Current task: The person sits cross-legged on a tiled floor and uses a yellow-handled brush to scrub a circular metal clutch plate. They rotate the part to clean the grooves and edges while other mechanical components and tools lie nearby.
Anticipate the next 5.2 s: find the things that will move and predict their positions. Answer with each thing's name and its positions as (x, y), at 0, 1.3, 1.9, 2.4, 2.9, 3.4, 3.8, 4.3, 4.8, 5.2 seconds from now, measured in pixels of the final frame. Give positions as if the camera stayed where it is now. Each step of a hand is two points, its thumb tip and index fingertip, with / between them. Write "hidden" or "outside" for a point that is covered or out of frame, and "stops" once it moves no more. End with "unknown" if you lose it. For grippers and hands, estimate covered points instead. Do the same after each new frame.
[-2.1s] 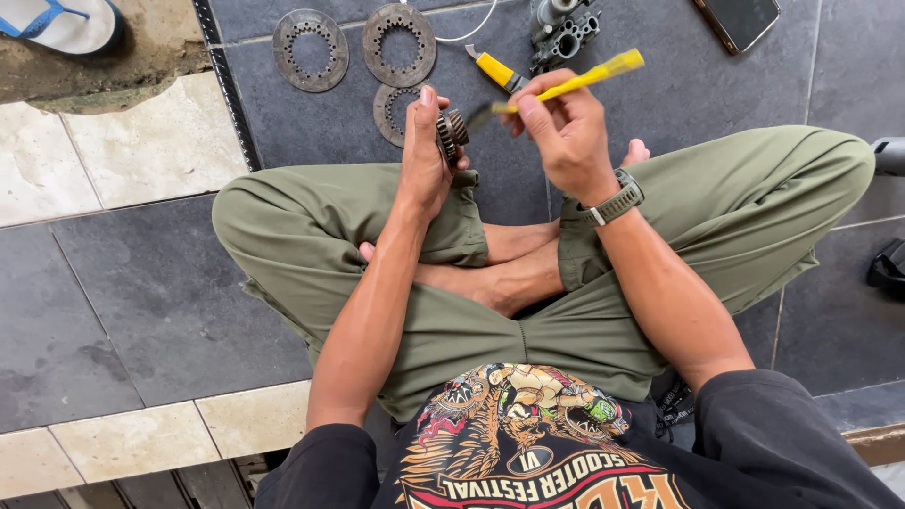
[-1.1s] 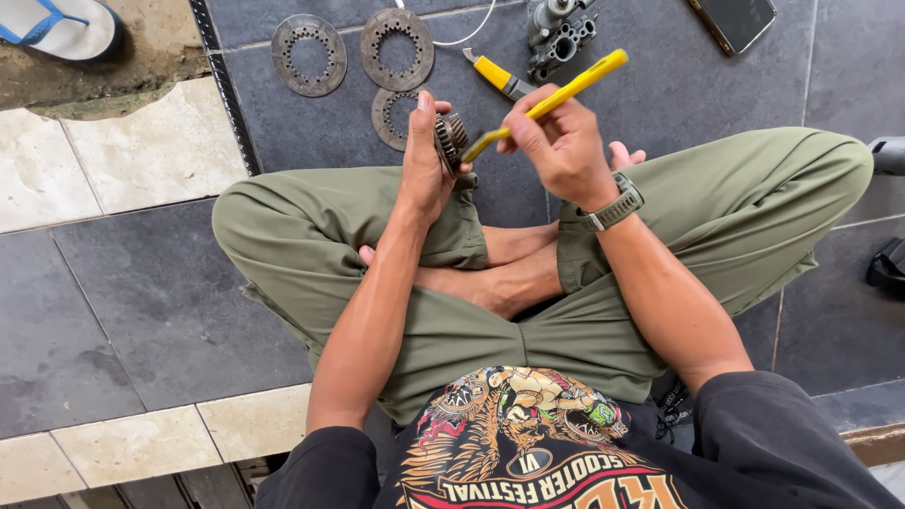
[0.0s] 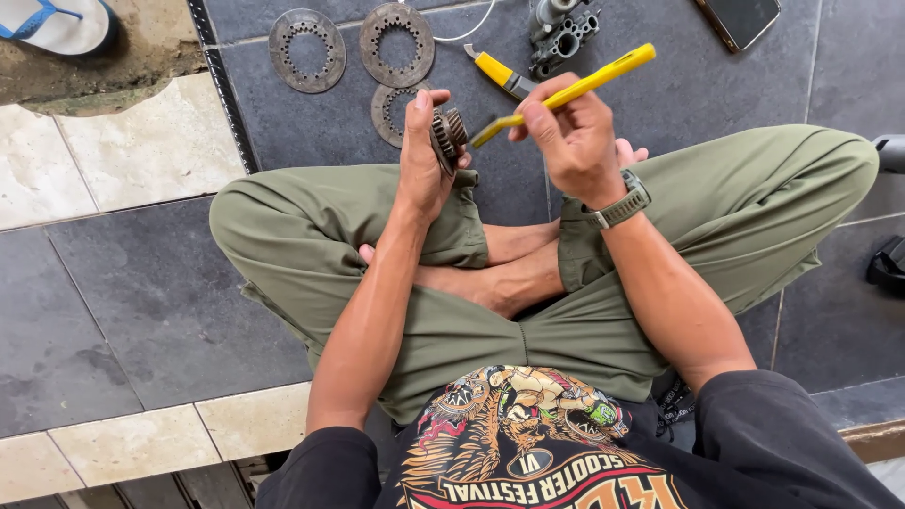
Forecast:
round metal clutch hub with gear teeth: (447, 137) (464, 141) (466, 143) (446, 132) (438, 129) (434, 127) (435, 130) (439, 118) (430, 110) (441, 110)
yellow-handled brush: (564, 95) (557, 101) (562, 103) (572, 106) (557, 134) (511, 182) (507, 173) (508, 162) stops
left hand: (422, 97)/(450, 99) (458, 104)/(472, 94) (462, 109)/(477, 85) (409, 92)/(471, 72) (391, 95)/(457, 73) (383, 99)/(451, 76) (385, 100)/(455, 80) (401, 103)/(447, 79) (423, 110)/(425, 84) (436, 110)/(428, 92)
right hand: (527, 105)/(525, 111) (518, 117)/(518, 120) (523, 119)/(523, 125) (531, 114)/(523, 111) (525, 123)/(518, 120) (502, 162)/(485, 160) (496, 143)/(482, 144) (494, 145)/(474, 138) (506, 156)/(475, 131) (498, 156)/(478, 130)

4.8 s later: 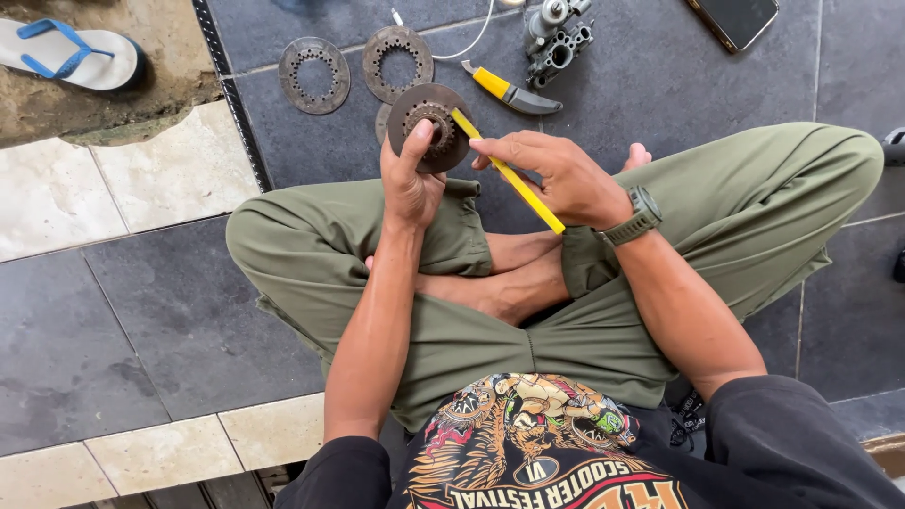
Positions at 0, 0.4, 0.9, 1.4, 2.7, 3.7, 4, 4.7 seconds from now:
round metal clutch hub with gear teeth: (430, 127) (440, 127) (444, 127) (452, 130) (479, 146) (478, 148) (473, 145) (466, 139)
yellow-handled brush: (508, 171) (507, 167) (520, 146) (524, 137) (557, 119) (545, 125) (552, 122) (555, 126)
left hand: (423, 128)/(424, 103) (434, 127)/(426, 110) (445, 129)/(434, 111) (460, 131)/(445, 109) (497, 149)/(479, 129) (496, 148)/(480, 129) (488, 144)/(474, 125) (481, 139)/(466, 122)
right hand: (501, 168)/(469, 146) (494, 168)/(474, 144) (507, 142)/(495, 125) (509, 130)/(493, 120) (533, 121)/(521, 120) (522, 126)/(508, 125) (527, 118)/(516, 119) (530, 125)/(518, 122)

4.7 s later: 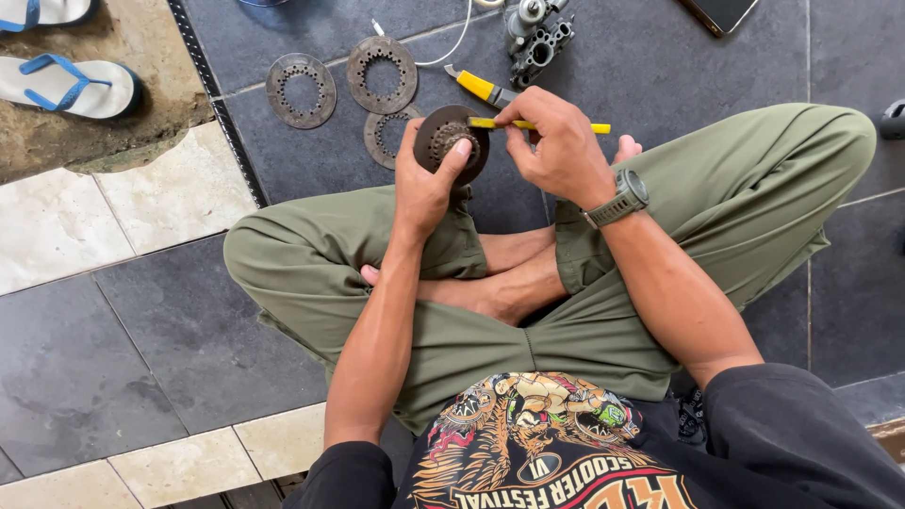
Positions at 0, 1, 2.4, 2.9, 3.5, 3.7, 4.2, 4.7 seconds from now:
round metal clutch hub with gear teeth: (451, 144) (467, 154) (455, 149) (460, 153) stops
yellow-handled brush: (539, 126) (531, 125) outside (518, 123) (524, 128) (535, 121) (521, 131) (533, 125)
left hand: (465, 144)/(451, 128) (486, 156)/(469, 140) (470, 148)/(456, 133) (477, 151)/(459, 129) (485, 157)/(462, 126) (484, 153)/(461, 123) (488, 157)/(460, 136) (485, 156)/(454, 136)
right hand: (514, 126)/(501, 124) (504, 129)/(493, 127) outside (502, 139)/(498, 108) (497, 135)/(493, 128) (510, 125)/(508, 118) (492, 134)/(491, 130) (506, 128)/(506, 124)

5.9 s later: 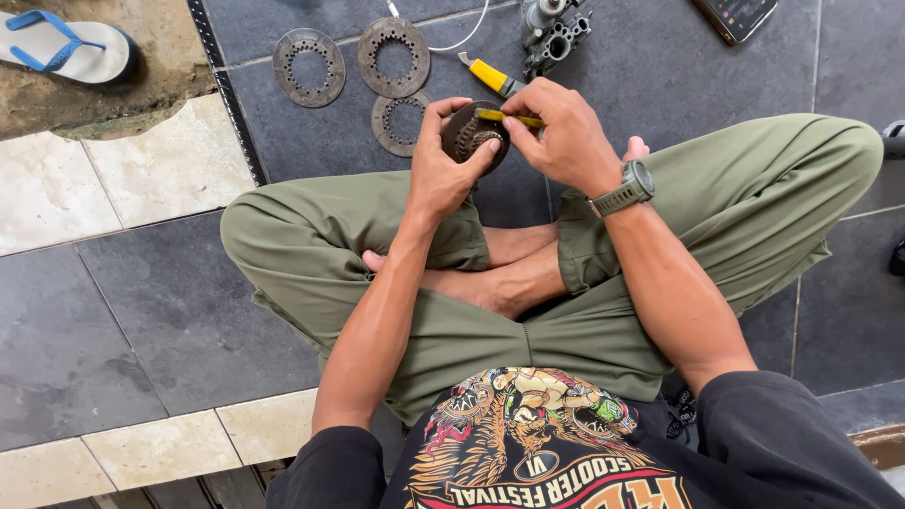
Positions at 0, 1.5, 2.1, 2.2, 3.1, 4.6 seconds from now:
yellow-handled brush: (537, 122) (550, 123) (553, 126) (550, 122) (553, 119) (565, 114)
right hand: (510, 121)/(508, 118) (516, 118)/(522, 119) (523, 123)/(531, 121) (518, 121)/(523, 119) (520, 117)/(526, 116) (532, 117)/(536, 116)

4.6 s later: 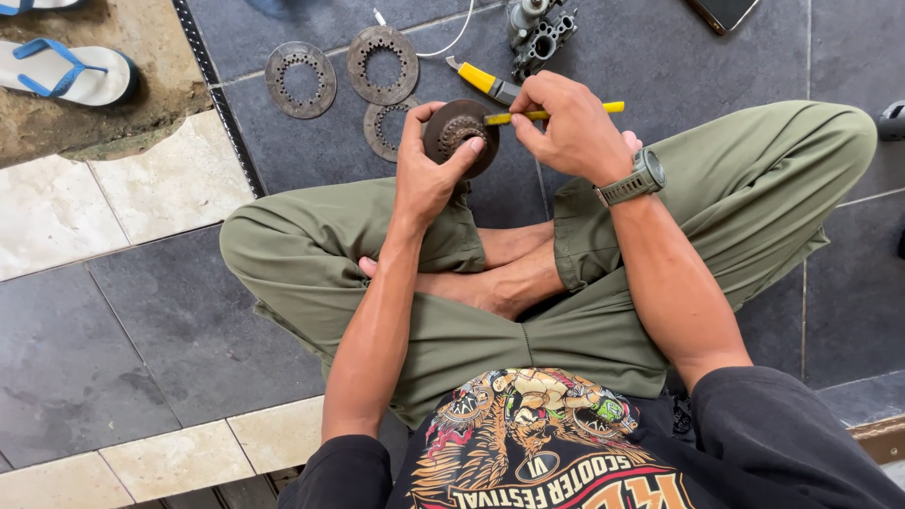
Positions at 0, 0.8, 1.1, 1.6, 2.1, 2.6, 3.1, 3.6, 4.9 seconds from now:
round metal clutch hub with gear teeth: (461, 137) (460, 140) (472, 147) (465, 145) (468, 148) (473, 154) (473, 151) (469, 145) (472, 143)
left hand: (479, 142)/(449, 113) (478, 144)/(456, 108) (491, 154)/(475, 118) (483, 149)/(467, 114) (487, 153)/(473, 119) (491, 158)/(464, 132) (488, 152)/(466, 129) (486, 147)/(462, 113) (490, 153)/(468, 114)

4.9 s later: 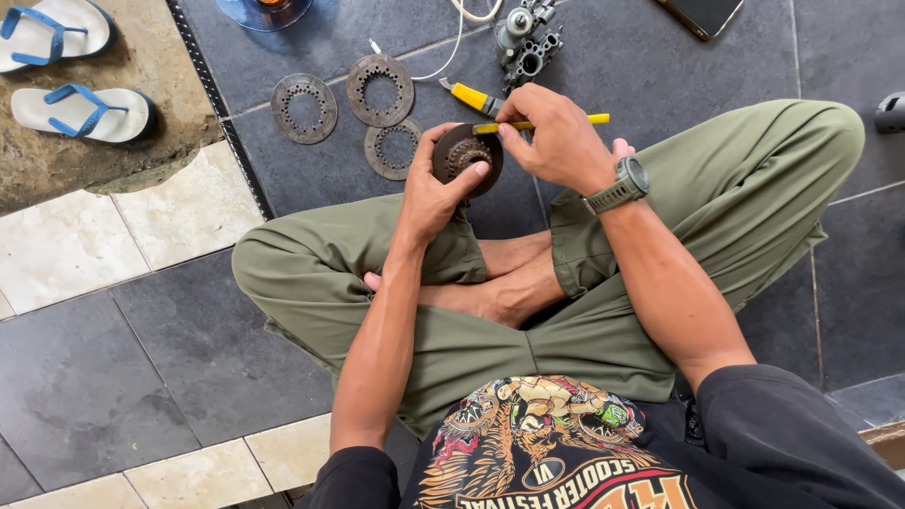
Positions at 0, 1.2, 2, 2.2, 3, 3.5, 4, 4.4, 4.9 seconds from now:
left hand: (484, 167)/(462, 131) (483, 169)/(455, 145) (485, 166)/(464, 137) (482, 162)/(461, 133) (483, 165)/(460, 138) (478, 157)/(459, 133) (489, 169)/(463, 138) (478, 164)/(444, 138) (484, 166)/(457, 136)

